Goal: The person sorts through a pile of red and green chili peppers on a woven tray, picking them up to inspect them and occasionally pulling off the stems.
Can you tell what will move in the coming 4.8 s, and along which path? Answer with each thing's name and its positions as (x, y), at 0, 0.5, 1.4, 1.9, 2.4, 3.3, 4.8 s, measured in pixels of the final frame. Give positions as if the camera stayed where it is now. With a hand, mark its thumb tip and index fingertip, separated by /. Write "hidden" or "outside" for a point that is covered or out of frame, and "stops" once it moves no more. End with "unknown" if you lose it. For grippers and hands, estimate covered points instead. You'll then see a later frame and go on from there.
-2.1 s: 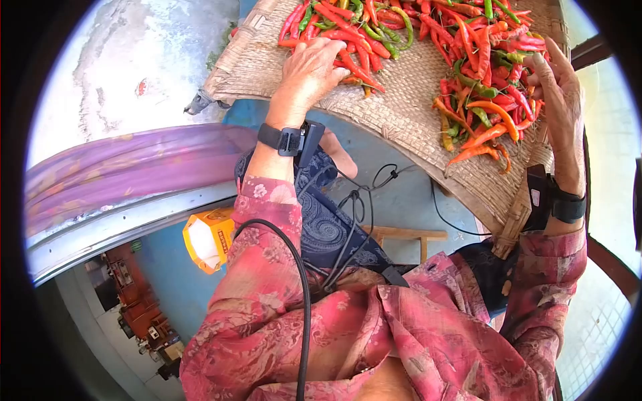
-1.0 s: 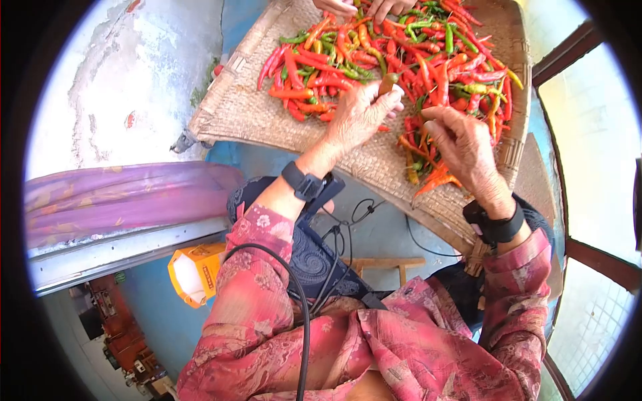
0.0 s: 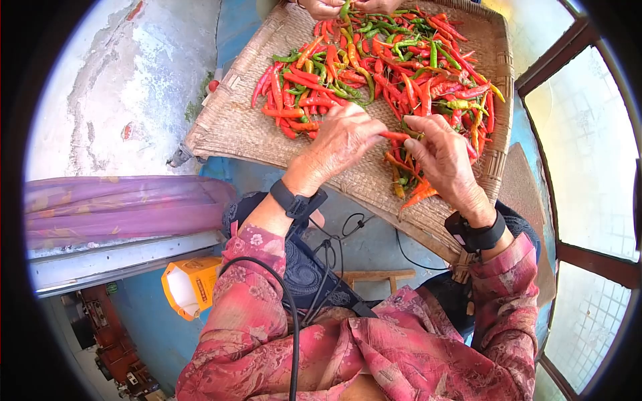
long curved red chili pepper: (394, 135) (386, 120) (425, 70) stops
red chili pepper: hidden (346, 139) (348, 141) (378, 130) (435, 71) (441, 76) hidden
red chili pepper: hidden hidden hidden hidden (337, 122) (383, 124) hidden
left hand: (378, 139)/(375, 133) (358, 126)/(354, 117) (346, 144)/(343, 133) (381, 127)/(379, 125) (332, 121)/(330, 113) (392, 139)/(390, 134) (406, 191)/(412, 171)
right hand: (410, 142)/(410, 123) (420, 133)/(420, 140) (410, 143)/(408, 141) (395, 147)/(392, 140) (448, 94)/(446, 80) (389, 149)/(390, 141) (413, 127)/(402, 135)

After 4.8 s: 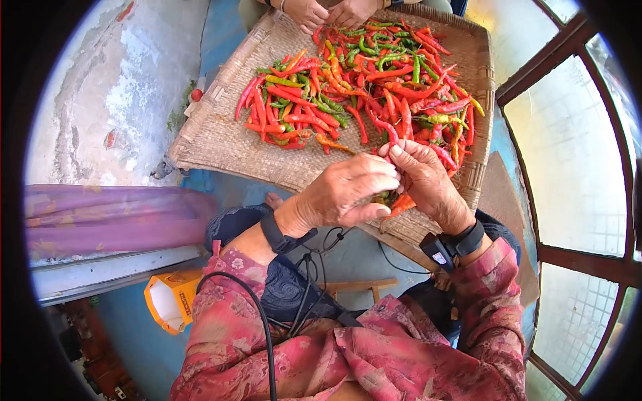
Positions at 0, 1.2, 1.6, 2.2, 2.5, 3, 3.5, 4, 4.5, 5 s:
mottled orange chili pepper: (334, 144) (366, 130) (371, 145) (414, 107) stops
small red chili pepper: hidden hidden (365, 190) (376, 162) (381, 163) hidden hidden hidden hidden hidden
slender red chili pepper: (358, 122) (358, 122) (358, 122) (358, 122) (358, 122) (352, 114) (374, 124) (437, 106) hidden hidden
left hand: (389, 206)/(395, 187) (353, 143)/(350, 137) (345, 126)/(340, 118) (372, 179)/(371, 162) (375, 166)/(371, 161) (367, 139)/(364, 131) (380, 154)/(372, 131) (323, 129)/(330, 114) (343, 154)/(345, 146) (354, 126)/(348, 121)
right hand: (396, 143)/(384, 150) (382, 166)/(378, 154) (375, 169)/(379, 183) (388, 158)/(380, 151) (397, 170)/(392, 158) (448, 138)/(453, 124) (383, 172)/(385, 154) (437, 120)/(435, 105) (401, 156)/(398, 150) (373, 173)/(373, 141)

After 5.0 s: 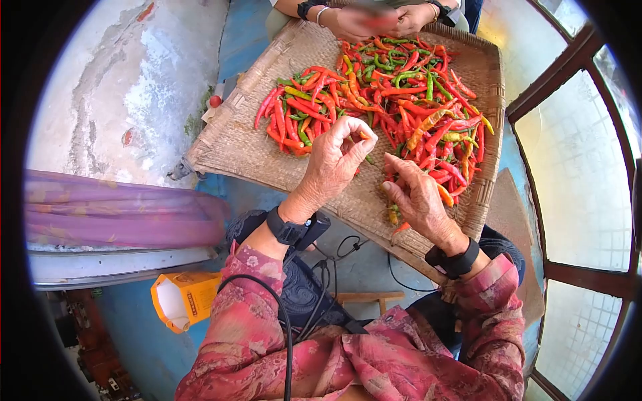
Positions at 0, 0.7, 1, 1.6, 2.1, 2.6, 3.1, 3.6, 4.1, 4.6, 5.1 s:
orange-red chili pepper: hidden (394, 154) (425, 140) hidden hidden hidden hidden hidden hidden hidden hidden
long straight red chili pepper: hidden hidden hidden hidden (386, 160) (398, 145) (465, 99) hidden hidden hidden hidden
long red chili pepper: hidden hidden hidden hidden hidden hidden (352, 168) (392, 168) (445, 92) (456, 95) (456, 95)
green chili pepper: hidden hidden hidden hidden hidden hidden (369, 154) (370, 153) (370, 153) (394, 158) (430, 121)
left hand: (372, 142)/(366, 137) (403, 169)/(400, 168) (371, 144)/(369, 142) (358, 161)/(368, 149) (396, 167)/(391, 156) (402, 208)/(411, 201) (348, 159)/(355, 152) (376, 163)/(381, 160) (364, 143)/(363, 132) (385, 164)/(388, 150) (377, 153)/(375, 146)
right hand: (387, 187)/(388, 156) (387, 186)/(393, 181) (418, 169)/(417, 168) (420, 176)/(419, 159) (386, 186)/(387, 168) (416, 165)/(398, 187) (460, 128)/(460, 111) (398, 179)/(398, 156) (464, 124)/(468, 112) (401, 182)/(403, 161) (455, 132)/(461, 135)

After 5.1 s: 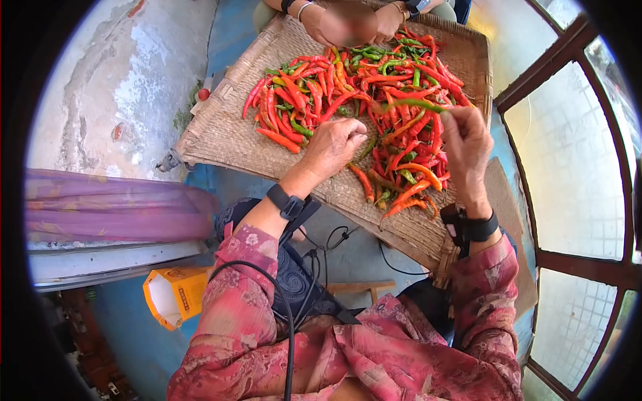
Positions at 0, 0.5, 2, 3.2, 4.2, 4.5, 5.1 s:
green chili pepper: (416, 104) (442, 96) hidden hidden hidden hidden hidden
left hand: (364, 138)/(361, 131) (367, 143)/(361, 137) (355, 173)/(367, 167) (326, 107)/(321, 103) (313, 143)/(323, 125) (356, 151)/(364, 118) (350, 142)/(352, 95)
right hand: (441, 115)/(447, 118) (396, 163)/(388, 139) (423, 91)/(420, 80) (426, 138)/(429, 123) (409, 155)/(408, 134) (380, 169)/(379, 140) (380, 171)/(381, 158)

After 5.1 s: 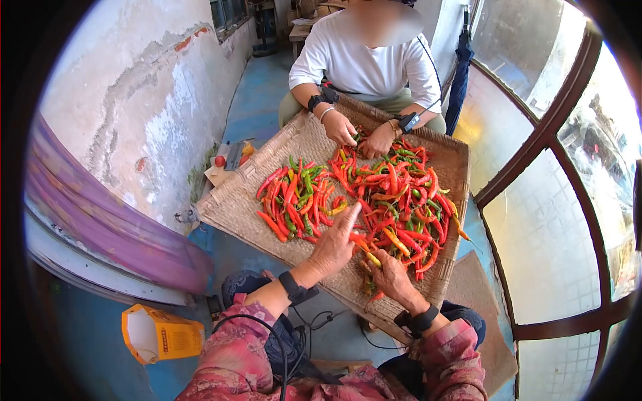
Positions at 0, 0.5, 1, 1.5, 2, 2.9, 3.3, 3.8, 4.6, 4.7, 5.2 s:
red chili pepper: (359, 241) (372, 258) (375, 251) (411, 234) hidden hidden hidden hidden hidden hidden hidden
red chili pepper: hidden hidden hidden (348, 253) (351, 270) hidden hidden hidden hidden hidden hidden
orange chili pepper: hidden hidden hidden hidden hidden (345, 227) (345, 227) (355, 230) (369, 233) (370, 234) (368, 239)
left hand: (349, 240)/(357, 204) (368, 256)/(383, 225) (370, 259)/(378, 245) (360, 223)/(359, 231) (359, 216)/(359, 227) (342, 234)/(342, 223) (363, 259)/(363, 253) (356, 250)/(354, 229) (366, 248)/(362, 245) (368, 249)/(363, 246) (359, 232)/(356, 229)
right hand: (370, 265)/(371, 254) (363, 268)/(370, 249) (383, 251)/(380, 253) (405, 244)/(417, 225) (351, 282)/(353, 289) (361, 274)/(360, 267) (367, 270)/(369, 256) (407, 240)/(417, 218) (358, 264)/(358, 262) (360, 263)/(357, 263) (375, 256)/(377, 260)

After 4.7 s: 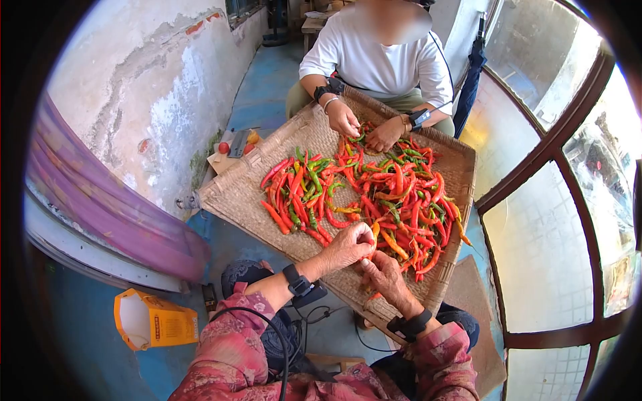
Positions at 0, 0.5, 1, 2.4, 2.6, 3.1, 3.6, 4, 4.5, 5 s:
orange chili pepper: (375, 232) (372, 237) (391, 240) (416, 206) (416, 206) (416, 206) (416, 206) (416, 206) (416, 206) hidden
curved red chili pepper: hidden (355, 225) (367, 253) (355, 251) (377, 253) (378, 250) (434, 202) hidden hidden hidden
yellow-green chili pepper: hidden hidden hidden hidden hidden hidden (355, 239) (365, 242) (372, 250) (421, 216)
left hand: (372, 246)/(368, 243) (364, 229)/(361, 225) (374, 247)/(381, 240) (370, 225)/(375, 227) (385, 244)/(389, 230) (387, 255)/(389, 233) (358, 226)/(356, 213) (362, 234)/(359, 227) (376, 241)/(374, 230) (362, 221)/(360, 219)
right hand: (363, 260)/(360, 259) (379, 254)/(380, 258) (394, 252)/(391, 252) (398, 250)/(410, 225) (371, 266)/(379, 248) (367, 274)/(365, 284) (422, 227)/(427, 227) (398, 248)/(400, 245) (374, 253)/(381, 240) (423, 224)/(417, 219)

